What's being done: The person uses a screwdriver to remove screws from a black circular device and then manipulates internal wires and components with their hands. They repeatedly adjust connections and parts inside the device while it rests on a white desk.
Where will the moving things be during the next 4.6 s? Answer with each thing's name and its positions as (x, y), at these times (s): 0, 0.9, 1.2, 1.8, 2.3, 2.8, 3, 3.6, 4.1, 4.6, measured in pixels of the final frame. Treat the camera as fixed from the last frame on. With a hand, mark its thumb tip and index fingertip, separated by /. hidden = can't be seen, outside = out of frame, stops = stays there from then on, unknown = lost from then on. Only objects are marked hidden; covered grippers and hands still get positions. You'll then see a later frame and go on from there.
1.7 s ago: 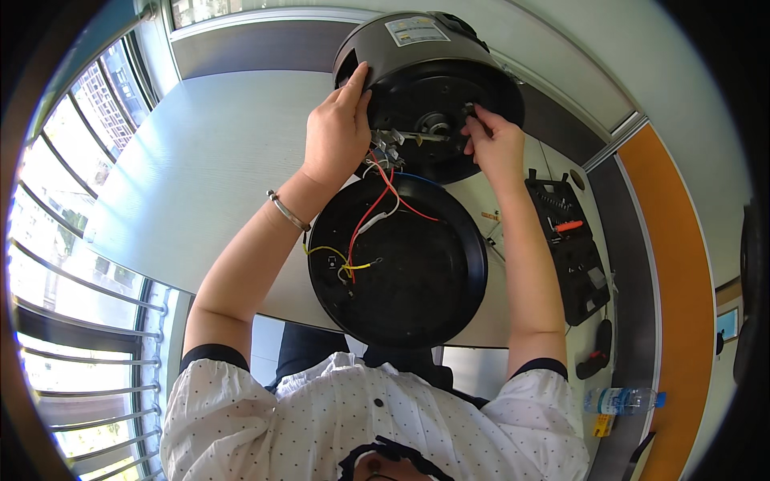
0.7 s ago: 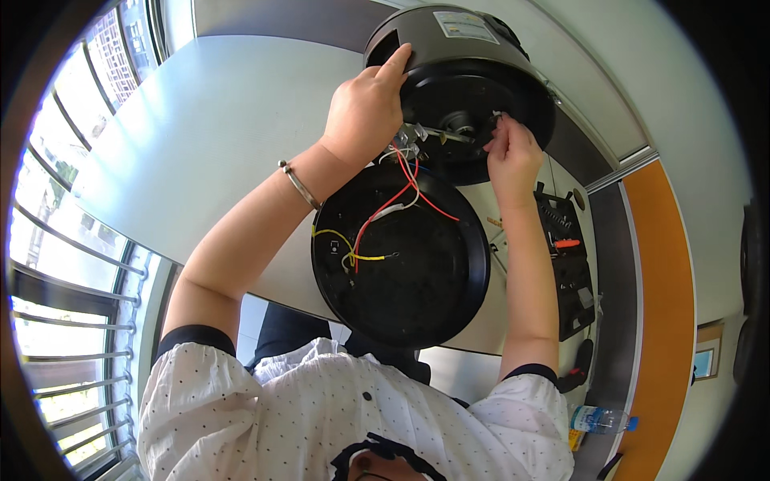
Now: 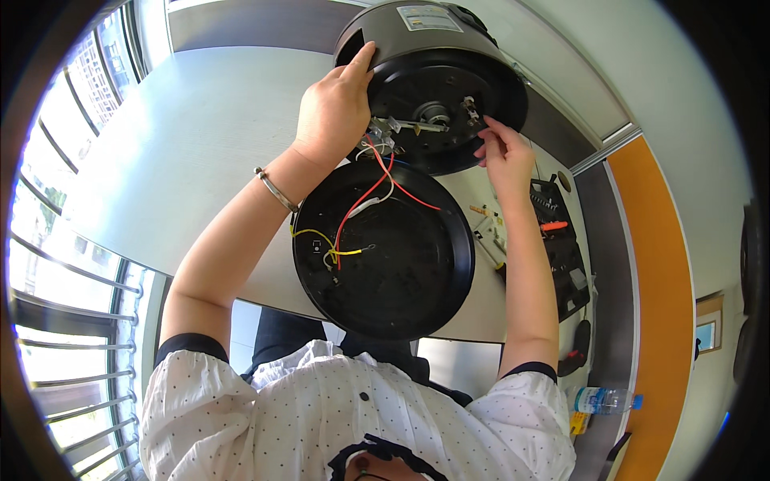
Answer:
switch panel assembly with metal lever and wires: (383, 129) (383, 129) (382, 130) (377, 128) (378, 125) (372, 126) (369, 119) (382, 113) stops
left hand: (368, 76)/(373, 49) (347, 70)/(342, 45) (316, 82)/(319, 88) (351, 84)/(340, 81) (361, 83)/(338, 86) (368, 74)/(347, 79) (369, 70)/(350, 77) (348, 78)/(349, 71) (378, 76)/(353, 82) (379, 73)/(352, 87)
right hand: (489, 134)/(482, 118) (481, 141)/(480, 121) (402, 134)/(401, 120) (382, 135)/(385, 122) (381, 129)/(387, 124) (377, 125)/(385, 122) (376, 122)/(376, 120) (377, 118)/(386, 117) (377, 119)/(382, 120) (374, 115)/(380, 109)

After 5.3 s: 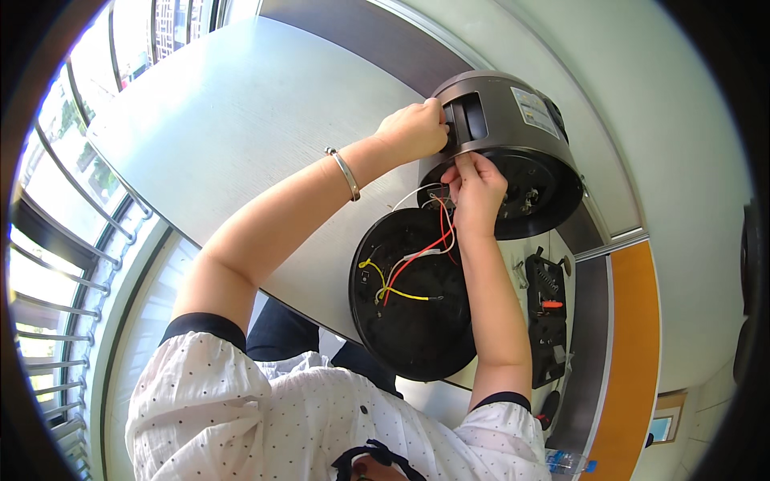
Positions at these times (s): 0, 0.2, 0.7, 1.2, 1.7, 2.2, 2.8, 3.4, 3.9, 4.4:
switch panel assembly with metal lever and wires: (457, 129) (463, 124) (463, 123) (464, 124) (462, 121) (461, 120) (456, 123) (453, 122) (445, 144) (453, 159)
left hand: (447, 127)/(436, 118) (448, 126)/(442, 111) (446, 133)/(453, 118) (451, 163)/(458, 131) (454, 164)/(455, 128) (452, 162)/(449, 130) (450, 159)/(445, 128) (441, 159)/(447, 119) (432, 149)/(443, 117) (431, 150)/(444, 114)
right hand: (461, 148)/(450, 157) (481, 148)/(469, 158) (496, 148)/(484, 153) (498, 147)/(489, 153) (496, 145)/(487, 151) (490, 144)/(483, 148) (460, 169)/(465, 158) (457, 167)/(460, 155) (452, 164)/(457, 152) (502, 221)/(507, 210)

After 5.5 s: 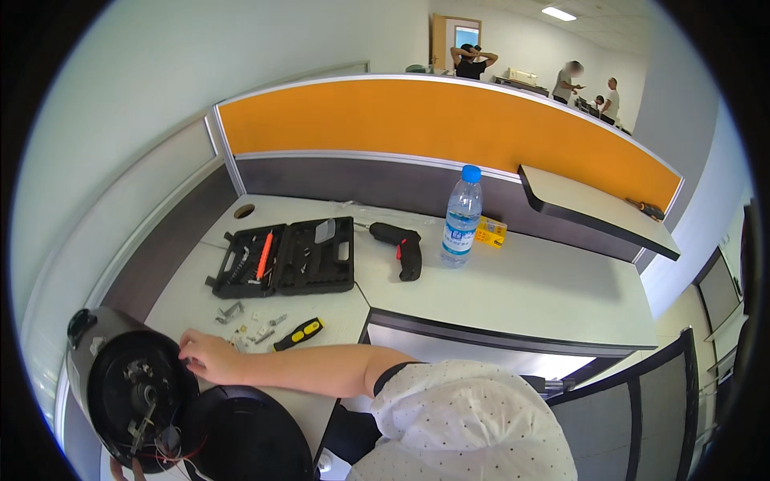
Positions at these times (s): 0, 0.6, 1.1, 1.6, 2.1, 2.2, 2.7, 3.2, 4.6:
grey rice cooker body: (132, 388) (128, 386) (128, 389) (132, 400) (126, 378) (126, 376) (125, 378) (126, 384) (109, 411)
switch panel assembly with metal lever and wires: (140, 443) (139, 439) (140, 441) (140, 447) (139, 430) (139, 428) (137, 438) (135, 439) (107, 437)
left hand: (129, 460)/(112, 455) (134, 461)/(112, 458) (132, 463)/(112, 460) (131, 470)/(111, 461) (139, 455)/(115, 445) (138, 453)/(115, 443) (140, 455)/(116, 446) (142, 453)/(114, 443) (136, 441)/(111, 438)
right hand: (192, 368)/(185, 359) (192, 377)/(178, 360) (192, 380)/(174, 352) (194, 381)/(176, 356) (196, 362)/(177, 336) (195, 359)/(176, 334) (156, 430)/(145, 422) (147, 427)/(144, 419) (122, 437)/(116, 429)

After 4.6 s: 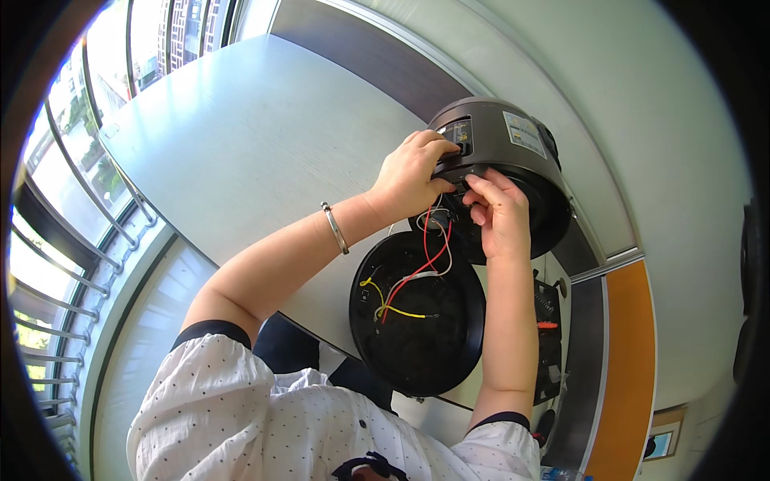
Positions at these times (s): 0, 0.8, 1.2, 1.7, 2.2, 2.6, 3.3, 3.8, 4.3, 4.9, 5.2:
grey rice cooker body: (497, 174) (494, 172) (494, 172) (499, 177) (504, 187) (505, 192) (499, 195) (498, 193) (499, 195) (494, 191) (491, 187)
switch panel assembly with metal lever and wires: (457, 143) (454, 142) (453, 141) (455, 144) (454, 148) (444, 174) (451, 187) (451, 184) (450, 181) (455, 184) (446, 179)
left hand: (445, 184)/(454, 149) (451, 184)/(451, 147) (448, 186)/(451, 148) (448, 186)/(451, 149) (443, 181)/(448, 145) (439, 176)/(444, 146) (438, 171)/(442, 140) (435, 168)/(440, 139) (446, 184)/(440, 140) (445, 182)/(435, 133) (440, 179)/(430, 130)
right hand: (469, 179)/(468, 166) (471, 170)/(472, 157) (470, 175)/(472, 161) (466, 176)/(468, 163) (462, 176)/(464, 161) (465, 182)/(463, 160) (458, 218)/(469, 224) (453, 209)/(471, 204) (453, 197)/(465, 196) (465, 206)/(479, 205) (505, 242)/(516, 245)

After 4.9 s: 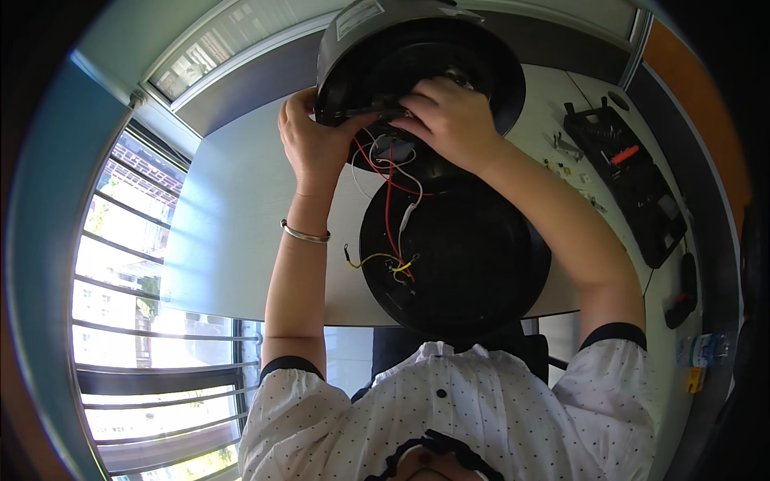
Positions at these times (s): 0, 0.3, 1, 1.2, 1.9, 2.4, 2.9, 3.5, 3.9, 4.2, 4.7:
grey rice cooker body: (421, 77) (417, 76) (415, 77) (414, 78) (410, 79) (408, 77) (407, 76) (407, 73) (404, 70) (400, 69) (384, 69)
switch panel assembly with metal lever and wires: (375, 111) (372, 112) (358, 115) (358, 114) (364, 114) (366, 110) (369, 111) (362, 108) (353, 106) (356, 103) (361, 100)
left hand: (371, 117)/(318, 96) (365, 118)/(314, 97) (349, 122)/(302, 104) (350, 120)/(301, 105) (356, 119)/(306, 105) (358, 118)/(306, 103) (355, 117)/(307, 103) (365, 117)/(312, 98) (370, 116)/(304, 82) (370, 113)/(308, 76) (376, 115)/(316, 85)
right hand: (403, 118)/(414, 105) (473, 111)/(486, 104) (490, 122)/(508, 106) (493, 122)/(507, 106) (497, 123)/(498, 107) (420, 136)/(433, 111) (412, 131)/(414, 106) (389, 120)/(390, 116) (386, 114)/(389, 112) (382, 112)/(382, 104) (396, 108)/(397, 100)

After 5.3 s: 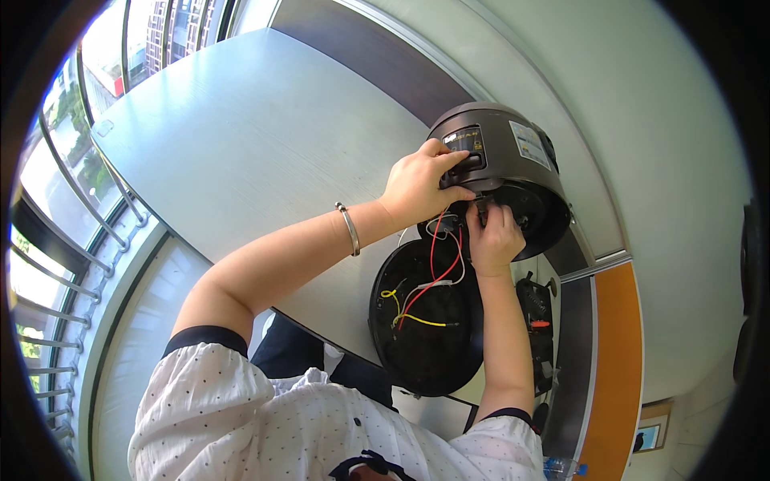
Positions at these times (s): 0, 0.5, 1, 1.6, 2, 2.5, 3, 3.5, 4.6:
switch panel assembly with metal lever and wires: (468, 160) (469, 158) (468, 154) (467, 156) (465, 154) (464, 152) (461, 157) (459, 156) (451, 182)
left hand: (467, 197)/(463, 155) (468, 193)/(460, 157) (470, 170)/(469, 149) (457, 155)/(467, 150) (461, 176)/(465, 149) (457, 180)/(466, 149) (447, 176)/(457, 154) (446, 177)/(445, 163) (432, 157)/(437, 146)
right hand: (475, 205)/(489, 205) (480, 203)/(492, 199) (476, 201)/(488, 197) (468, 201)/(479, 197) (467, 198)/(477, 193) (463, 195)/(473, 191) (459, 194)/(470, 192) (459, 195)/(469, 191) (503, 258)/(522, 248)

